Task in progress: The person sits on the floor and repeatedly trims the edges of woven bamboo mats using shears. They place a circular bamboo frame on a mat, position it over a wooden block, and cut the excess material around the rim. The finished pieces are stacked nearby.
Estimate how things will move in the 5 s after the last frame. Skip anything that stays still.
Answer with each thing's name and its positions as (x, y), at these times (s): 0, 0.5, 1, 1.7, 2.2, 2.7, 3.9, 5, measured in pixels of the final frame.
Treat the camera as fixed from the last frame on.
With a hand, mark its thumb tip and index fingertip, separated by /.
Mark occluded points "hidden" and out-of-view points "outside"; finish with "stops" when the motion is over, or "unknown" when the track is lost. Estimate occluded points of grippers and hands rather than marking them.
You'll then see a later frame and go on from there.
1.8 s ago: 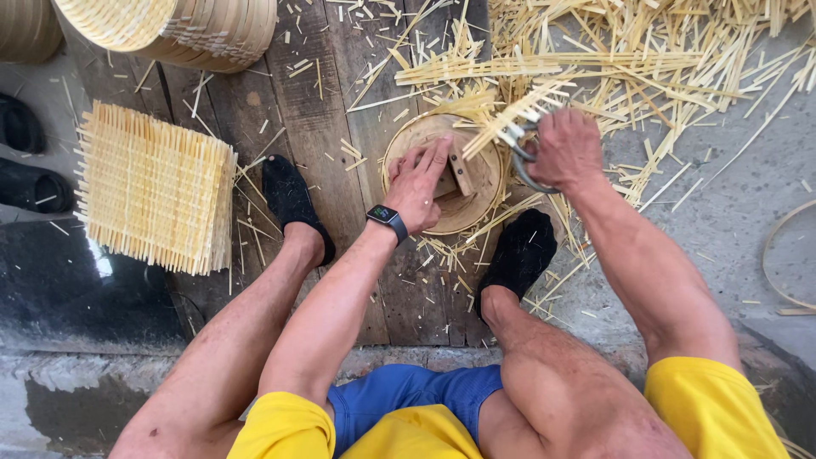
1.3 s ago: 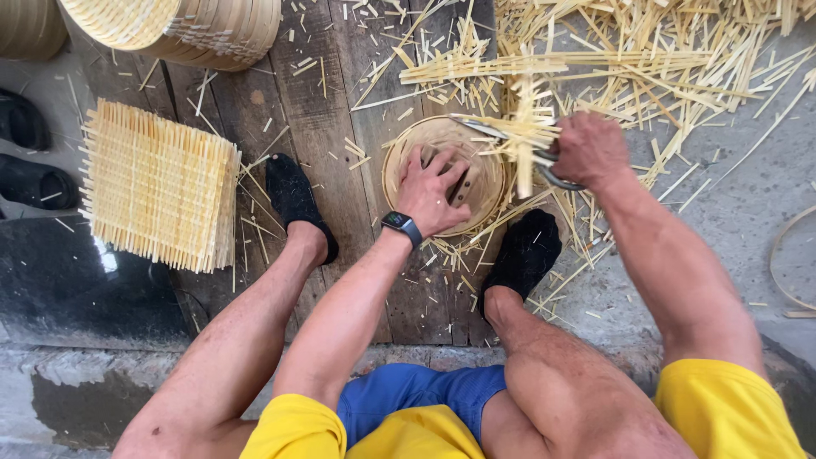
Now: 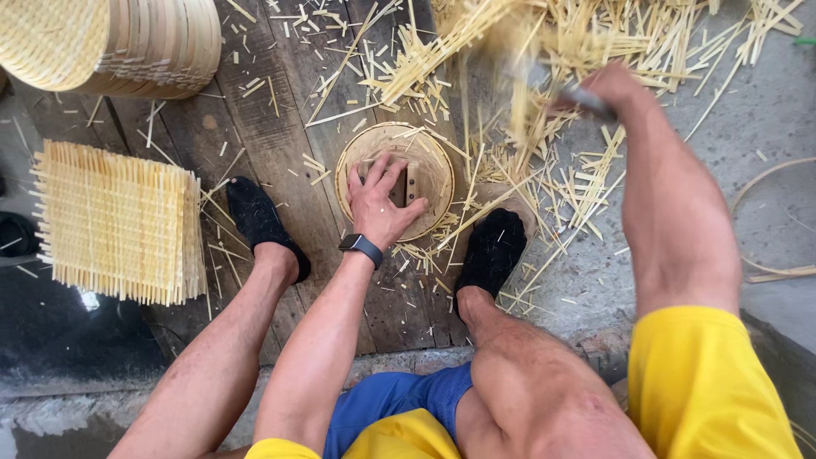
large metal shears: (567, 92) (469, 136) (538, 93) (505, 112) stops
round wooden block with handle: (398, 180) (397, 181) (410, 187) (413, 199) (415, 198) (417, 175) (535, 141) (563, 128)
round woven bamboo tray: (395, 182) (395, 184) (412, 190) (415, 200) (418, 197) (420, 175) (383, 161) (67, 29)
left hand: (422, 208)/(407, 166) (424, 204)/(401, 165) (397, 139)/(372, 111) (408, 138)/(402, 133) (361, 189)/(357, 189) (390, 220)/(395, 215) (307, 137)/(319, 170) (75, 114)/(75, 90)
right hand: (561, 110)/(579, 109) (469, 157)/(487, 152) (510, 145)/(527, 128) (454, 178)/(463, 180) (457, 194)/(463, 193) (447, 205)/(450, 209) (543, 147)/(567, 125) (537, 148)/(583, 107)

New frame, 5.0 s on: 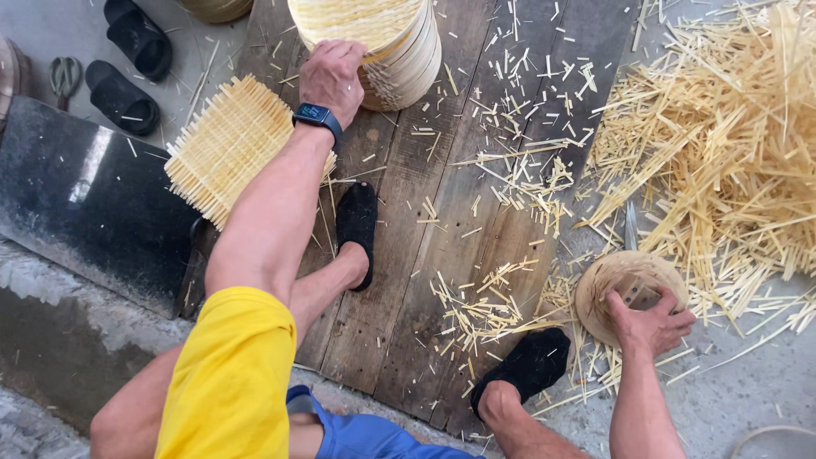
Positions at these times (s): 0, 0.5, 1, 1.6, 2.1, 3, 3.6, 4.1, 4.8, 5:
round wooden block with handle: (630, 297) (632, 297) (524, 247) (505, 240) (505, 240) hidden hidden hidden hidden hidden
round woven bamboo tray: (357, 13) (356, 13) (388, 22) stops
woven bamboo mat: (236, 147) (236, 147) (236, 147) (258, 154) (258, 153) (502, 246) (515, 236) (522, 251) stops
thin bamboo hoop: (778, 445) (778, 445) (778, 445) (778, 445) (778, 445) (778, 445) (778, 445) outside hidden outside
left hand: (347, 64)/(362, 52) (346, 70)/(361, 62) (481, 216)/(480, 214) (290, 183)/(278, 167) (287, 203)/(272, 184) (457, 307)/(479, 292) (452, 226)/(450, 216) (413, 198)/(396, 181) (645, 341)/(663, 320) (520, 216)/(563, 229)
right hand: (609, 299)/(662, 291) (611, 296)/(666, 290) (587, 258)/(558, 245) (551, 291)/(539, 295) (544, 298)/(537, 300) (545, 277)/(549, 263) (592, 287)/(611, 283) outside (786, 335)/(778, 348) outside

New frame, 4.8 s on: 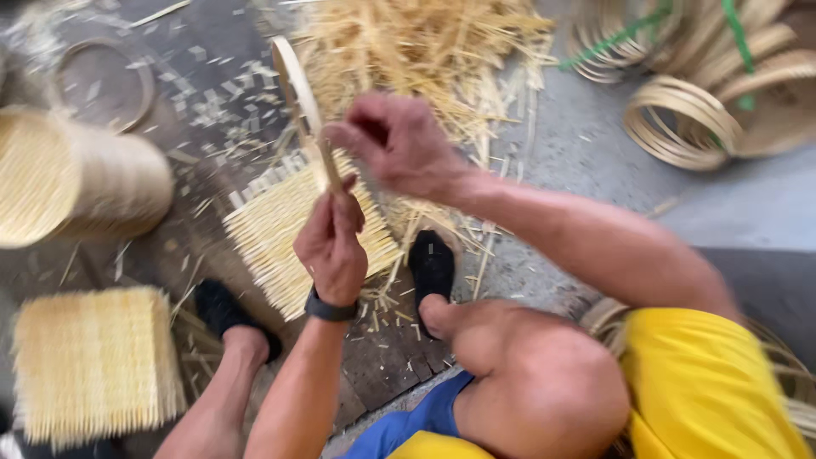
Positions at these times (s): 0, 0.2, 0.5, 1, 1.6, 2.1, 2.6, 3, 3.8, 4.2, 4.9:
woven bamboo mat: (296, 233) (296, 233) (296, 233) (296, 233) (296, 233) (296, 233) (296, 233) (296, 233) (319, 209) (320, 208) (336, 229)
thin bamboo hoop: (306, 115) (261, 168) (243, 221) (224, 238) (294, 230) (316, 213) (321, 215) (321, 223) (319, 222) (318, 222) (326, 234)
left hand: (328, 198)/(333, 176) (163, 214)/(202, 192) (170, 240)/(196, 232) (157, 245)/(178, 267) (259, 256)/(251, 249) (280, 238)/(269, 232) (283, 235)/(276, 228) (283, 241)/(275, 236) (285, 172)/(287, 169) (282, 176)/(287, 174) (290, 173)/(295, 186)
right hand: (342, 123)/(363, 131) (347, 70)/(356, 48) (299, 125)/(298, 145) (301, 180)/(297, 188) (345, 200)/(343, 187) (362, 182)/(368, 180) (364, 181)/(367, 172) (367, 187)/(369, 178) (317, 287)/(296, 243) (305, 267)/(294, 229) (316, 170)/(329, 175)

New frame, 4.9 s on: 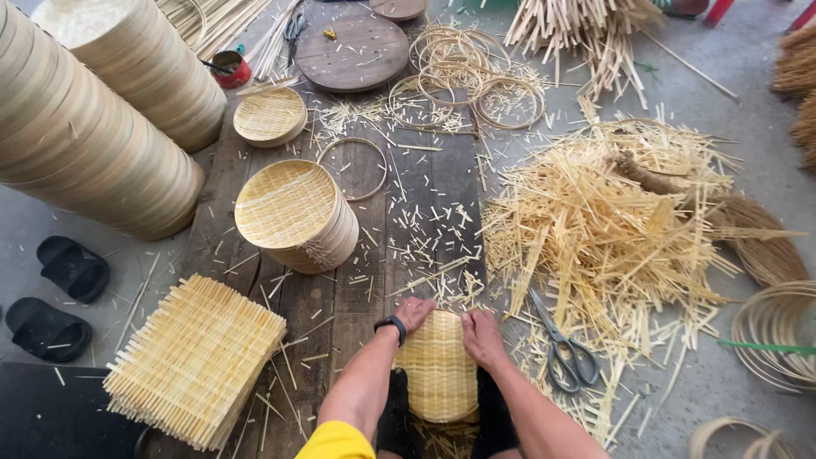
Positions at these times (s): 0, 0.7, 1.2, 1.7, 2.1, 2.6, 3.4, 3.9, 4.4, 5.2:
large metal shears: (562, 346) (562, 346) (562, 346) (527, 338) (518, 339) (508, 327) stops
round wooden block with handle: hidden hidden (419, 351) (427, 336) (430, 342) (438, 346) (438, 351) (442, 355) (438, 355) (436, 351)
woven bamboo mat: (439, 363) (465, 296) (409, 357) (419, 347) (423, 353) (430, 358) stops
thin bamboo hoop: (439, 365) (467, 304) (418, 353) (427, 338) (430, 344) (437, 348) stops
left hand: (431, 299)/(424, 309) (455, 320)/(440, 301) (432, 376)/(398, 336) (445, 360)/(420, 308) (457, 365)/(423, 311) (457, 375)/(447, 320) (470, 361)/(432, 324) (469, 377)/(447, 332) (454, 388)/(458, 344) (456, 380)/(434, 321)
right hand: (464, 311)/(466, 320) (686, 442)/(686, 446) (538, 387)/(547, 380) (530, 388)/(541, 375) (507, 376)/(526, 364) (506, 358)/(518, 351) (507, 356)/(522, 349) (508, 363)/(523, 347) (505, 356)/(518, 343) (510, 350)/(520, 347)

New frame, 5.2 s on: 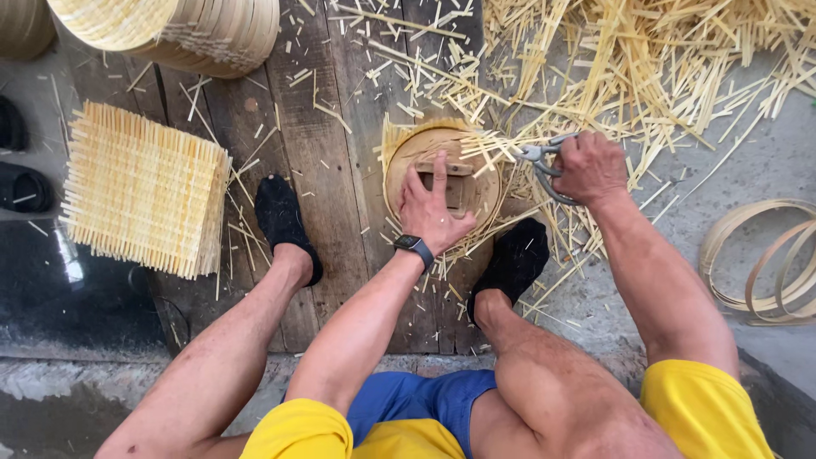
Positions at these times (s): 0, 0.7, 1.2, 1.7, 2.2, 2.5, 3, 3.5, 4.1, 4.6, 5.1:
large metal shears: (538, 156) (520, 157) (525, 160) (513, 158) (504, 159) (511, 161) (509, 167) (508, 170) (511, 166) (511, 177) (504, 166)
round wooden block with handle: (444, 184) (444, 192) (437, 195) (438, 196) (436, 200) (427, 199) (429, 203) (432, 208) (436, 211) stops
woven bamboo mat: (444, 185) (444, 193) (437, 197) (438, 197) (436, 201) (427, 200) (429, 204) (432, 209) (436, 212) stops
thin bamboo hoop: (444, 185) (444, 193) (437, 197) (438, 197) (436, 201) (427, 200) (429, 204) (432, 209) (436, 212) stops
left hand: (470, 212)/(438, 147) (457, 232)/(460, 161) (466, 222)/(454, 169) (453, 235)/(465, 186) (462, 226)/(427, 163) (445, 229)/(427, 160) (432, 247)/(452, 177) (450, 248)/(448, 174) (424, 241)/(457, 186) (425, 242)/(460, 187) (422, 243)/(468, 194)
right hand: (554, 159)/(570, 154) (542, 158)/(556, 152) (545, 162)/(560, 157) (537, 168)/(557, 153) (523, 173)/(541, 153) (539, 167)/(548, 159) (536, 171)/(547, 167) (529, 178)/(542, 166) (530, 176)/(549, 162) (532, 186)/(550, 174) (527, 172)/(548, 158)

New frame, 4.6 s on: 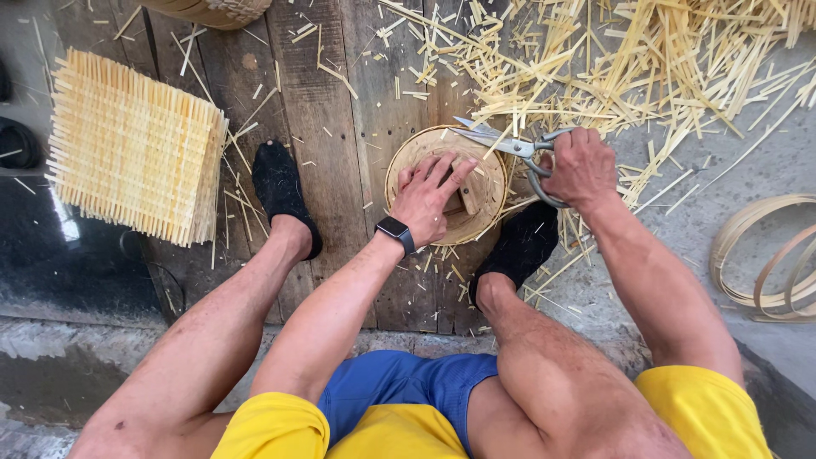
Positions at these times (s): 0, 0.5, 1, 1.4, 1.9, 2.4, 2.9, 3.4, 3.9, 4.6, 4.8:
large metal shears: (525, 150) (519, 137) (628, 91) stops
round wooden block with handle: (446, 184) (447, 185) (450, 187) (456, 188) (448, 189) (451, 173) (449, 163) (445, 162) (495, 154) (615, 137) (611, 140)
woven bamboo mat: (446, 185) (447, 186) (450, 189) (455, 189) (448, 190) (452, 177) (449, 166) (443, 163) (466, 139) (422, 123) (428, 118)
thin bamboo hoop: (446, 185) (447, 186) (450, 189) (455, 189) (448, 190) (452, 177) (449, 166) (443, 163) (466, 139) (422, 123) (428, 118)
left hand: (432, 216)/(473, 158) (429, 217)/(482, 167) (466, 140)/(453, 114) (481, 149)/(466, 128) (407, 155)/(401, 150) (399, 167)/(404, 165) (412, 197)/(419, 195) (414, 196)/(414, 190) (416, 147)/(424, 131) (388, 191)/(399, 170) (387, 187)/(410, 170)
right hand: (547, 161)/(567, 150) (543, 146)/(567, 132) (556, 158)/(580, 140) (496, 164)/(506, 167) (500, 184)/(508, 179) (505, 184)/(500, 186) (492, 191)/(487, 196) (508, 169)/(504, 164) (533, 148)/(501, 143) (596, 136)/(648, 116) (590, 140)/(640, 115)

